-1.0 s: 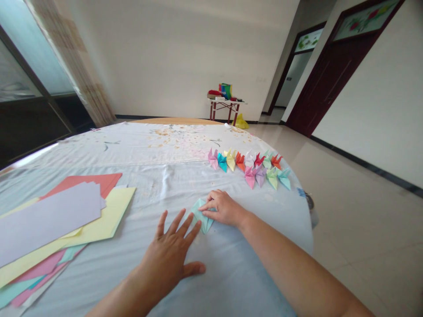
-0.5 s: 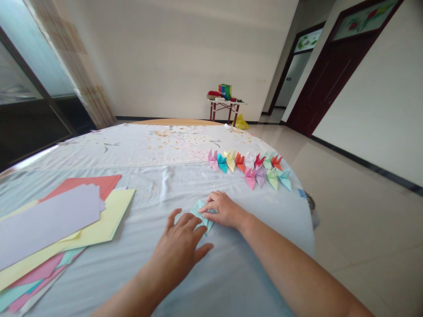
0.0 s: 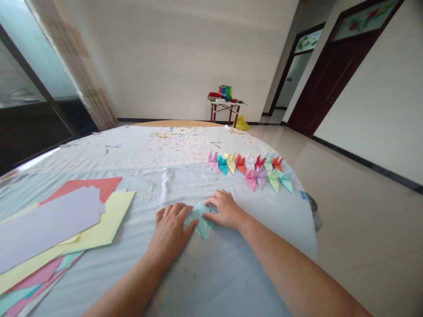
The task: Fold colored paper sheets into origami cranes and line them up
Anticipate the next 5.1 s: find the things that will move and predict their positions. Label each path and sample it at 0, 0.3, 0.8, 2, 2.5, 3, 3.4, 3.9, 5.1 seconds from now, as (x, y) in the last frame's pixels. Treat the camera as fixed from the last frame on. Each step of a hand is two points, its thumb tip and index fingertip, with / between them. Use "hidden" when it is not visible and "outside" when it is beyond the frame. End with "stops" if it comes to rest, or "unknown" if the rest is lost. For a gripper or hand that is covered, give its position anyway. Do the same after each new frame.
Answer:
left hand: (197, 221)/(196, 213) (196, 219)/(195, 213) (198, 210)/(196, 212) (198, 207)/(202, 205) (202, 211)/(200, 204) (200, 210)/(205, 211) (200, 210)/(204, 209) (199, 211)/(203, 211) (188, 204)/(187, 198)
right hand: (204, 217)/(205, 206) (203, 218)/(204, 208) (202, 213)/(202, 209) (203, 210)/(202, 208) (206, 207)/(204, 207) (205, 207)/(204, 207) (204, 208)/(203, 208) (204, 208)/(206, 209) (206, 201)/(205, 203)

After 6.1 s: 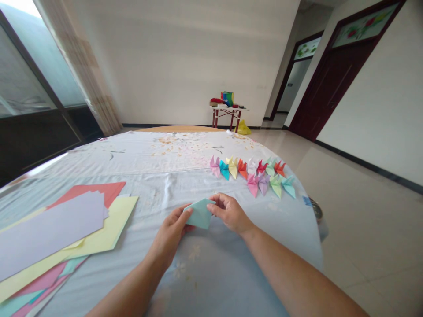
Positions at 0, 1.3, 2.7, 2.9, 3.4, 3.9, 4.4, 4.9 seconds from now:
mint green folded paper: (200, 214) (207, 227) (204, 229) stops
left hand: (194, 208)/(198, 205) (204, 235)/(210, 233) (203, 245)/(208, 233) (203, 245)/(213, 238) (200, 247)/(211, 247) (199, 247)/(211, 248) (199, 249)/(211, 251) (198, 253)/(212, 256)
right hand: (208, 207)/(207, 204) (209, 222)/(206, 216) (207, 227)/(209, 221) stops

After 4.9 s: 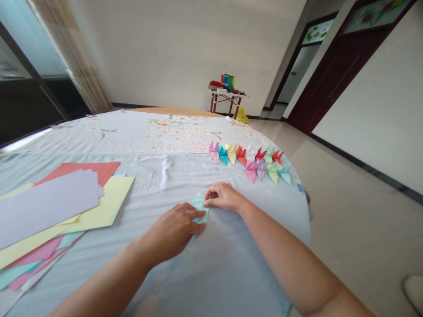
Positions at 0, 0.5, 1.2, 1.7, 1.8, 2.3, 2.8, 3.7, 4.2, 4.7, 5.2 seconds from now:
mint green folded paper: (200, 208) (199, 208) (201, 208) (200, 208) (199, 209) (198, 210) (197, 209) (199, 204) (198, 200) stops
left hand: (196, 231)/(209, 233) (196, 231)/(207, 235) (193, 231)/(208, 234) (193, 239)/(206, 246) (192, 228)/(204, 231) (192, 210)/(189, 206) (191, 205)/(187, 208) (189, 207)/(198, 205) (194, 203)/(194, 206) (194, 203)/(191, 200) (196, 206)/(197, 206)
right hand: (204, 206)/(206, 201) (206, 202)/(210, 195) (210, 206)/(209, 198) (206, 200)/(210, 197) (206, 201)/(210, 197) (203, 211)/(207, 197) (202, 208)/(205, 196) (202, 204)/(201, 201) (202, 214)/(203, 211) (203, 211)/(201, 204) (202, 210)/(201, 209)

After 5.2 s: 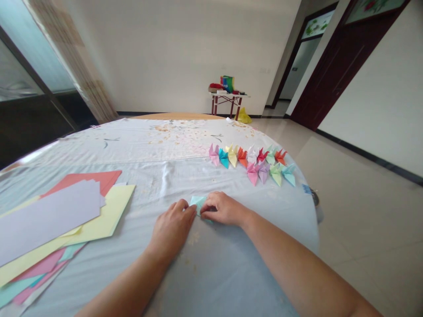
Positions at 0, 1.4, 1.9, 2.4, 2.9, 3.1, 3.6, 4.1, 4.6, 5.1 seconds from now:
mint green folded paper: (198, 205) (202, 214) stops
left hand: (196, 213)/(198, 213) (202, 220)/(204, 211) (201, 221)/(204, 209) (204, 223)/(201, 210) (210, 237)/(200, 208) (206, 245)/(198, 213) (210, 251)/(200, 218) (206, 274)/(206, 225) (203, 234)/(202, 219) (196, 214)/(196, 205)
right hand: (202, 217)/(202, 216) (204, 213)/(203, 207) (203, 213)/(200, 209) (203, 212)/(200, 211) (203, 213)/(200, 211) (203, 213)/(200, 211) (203, 213)/(200, 211) (203, 213)/(199, 209) (203, 214)/(200, 207) (204, 213)/(205, 202)

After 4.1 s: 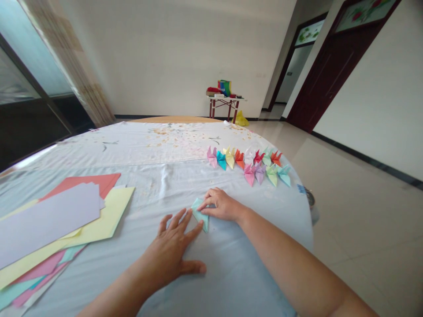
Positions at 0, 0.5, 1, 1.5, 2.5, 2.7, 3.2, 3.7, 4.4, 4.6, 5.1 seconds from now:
left hand: (205, 272)/(204, 225) (202, 233)/(200, 219) (195, 214)/(195, 206) (198, 207)/(199, 206) (197, 201)/(197, 196) (199, 202)/(201, 199) (199, 202)/(200, 200) (200, 203)/(199, 197) (200, 199)/(201, 201) stops
right hand: (202, 213)/(198, 210) (201, 214)/(198, 208) (203, 213)/(203, 203) (198, 207)/(203, 201) (200, 200)/(200, 198) (201, 200)/(201, 200) (204, 204)/(200, 200) (204, 200)/(204, 202) (202, 204)/(202, 201) (202, 202)/(204, 202) (202, 199)/(203, 202)

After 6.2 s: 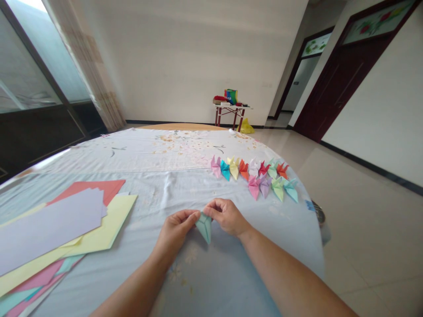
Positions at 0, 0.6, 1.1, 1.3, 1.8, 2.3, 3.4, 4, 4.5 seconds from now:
mint green folded paper: (204, 226) (204, 224) (203, 225) (204, 230) (202, 223) (201, 220) (202, 217) (200, 217) (199, 215)
left hand: (201, 213)/(203, 216) (198, 211)/(201, 211) (199, 213)/(201, 212) (202, 213)/(203, 214) (197, 210)/(201, 210) (195, 209)/(198, 206) (204, 219)/(203, 206) (202, 213)/(204, 214) (196, 208)/(200, 209)
right hand: (204, 211)/(205, 214) (205, 208)/(206, 211) (205, 210)/(206, 213) (203, 213)/(205, 216) (206, 207)/(205, 214) (207, 208)/(207, 204) (209, 207)/(207, 210) (207, 206)/(207, 201) (206, 210)/(208, 199)

